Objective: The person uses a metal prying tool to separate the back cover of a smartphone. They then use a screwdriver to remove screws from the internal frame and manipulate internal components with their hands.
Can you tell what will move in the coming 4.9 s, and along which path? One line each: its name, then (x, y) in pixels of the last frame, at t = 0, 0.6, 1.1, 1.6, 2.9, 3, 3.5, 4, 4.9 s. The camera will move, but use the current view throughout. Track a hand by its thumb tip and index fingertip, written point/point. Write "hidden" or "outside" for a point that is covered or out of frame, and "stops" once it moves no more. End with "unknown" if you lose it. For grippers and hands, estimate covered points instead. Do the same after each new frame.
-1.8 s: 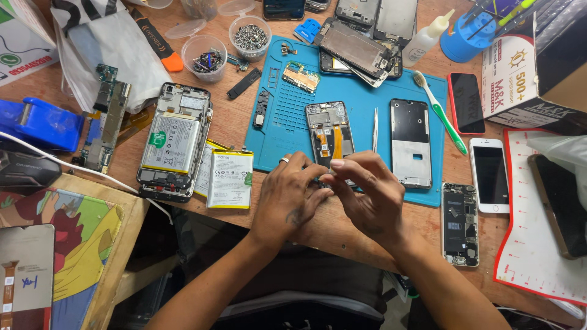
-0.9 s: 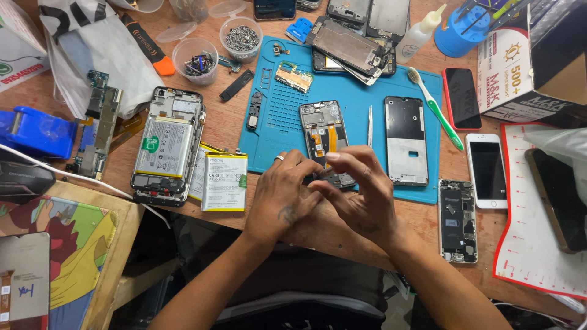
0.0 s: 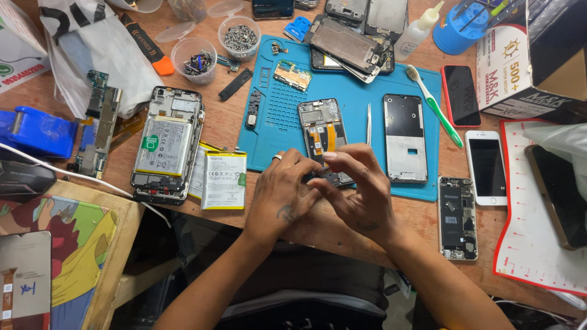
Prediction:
small screwdriver with red cap: (325, 168) (332, 161) (331, 157) (342, 156) (342, 157) (340, 158) (332, 164) (330, 171) (366, 154)
left hand: (327, 192)/(320, 170) (325, 194)/(317, 170) (325, 192)/(315, 167) (322, 186)/(316, 172) (320, 187)/(312, 168) (322, 192)/(311, 168) (321, 191)/(310, 170) (314, 178)/(313, 173) (319, 171)/(311, 171)
right hand: (319, 179)/(328, 152) (329, 172)/(339, 145) (323, 175)/(342, 137) (334, 166)/(357, 129) (332, 167)/(357, 132) (329, 169)/(353, 135) (323, 175)/(341, 145) (321, 178)/(333, 155) (357, 161)/(386, 134)

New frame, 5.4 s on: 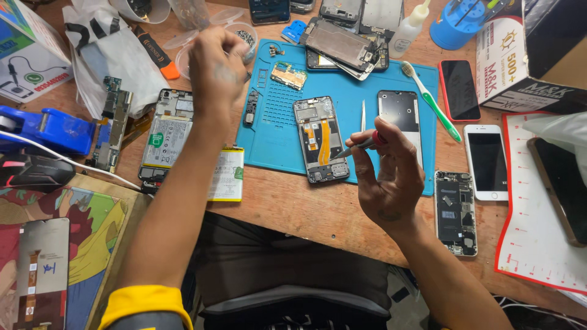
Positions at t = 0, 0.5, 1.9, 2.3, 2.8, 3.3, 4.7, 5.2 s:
small screwdriver with red cap: (360, 146) (377, 134) (347, 150) stops
left hand: (245, 45)/(242, 50) (262, 52)/(263, 47) (327, 187)/(319, 166) (324, 188)/(315, 150) stops
right hand: (354, 152)/(376, 122) (368, 137)/(391, 100) (343, 179)/(334, 168) (338, 180)/(333, 166) (324, 181)/(324, 166) (321, 177)/(323, 163) (331, 182)/(327, 179) (328, 184)/(324, 174)

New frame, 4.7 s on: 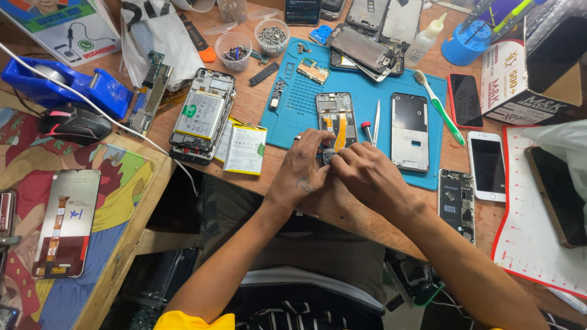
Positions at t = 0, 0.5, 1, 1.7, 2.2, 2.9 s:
right hand: (345, 167)/(342, 164) (342, 169)/(340, 159) (346, 163)/(336, 158) (342, 164)/(334, 151) (360, 165)/(353, 147) (356, 165)/(348, 150)

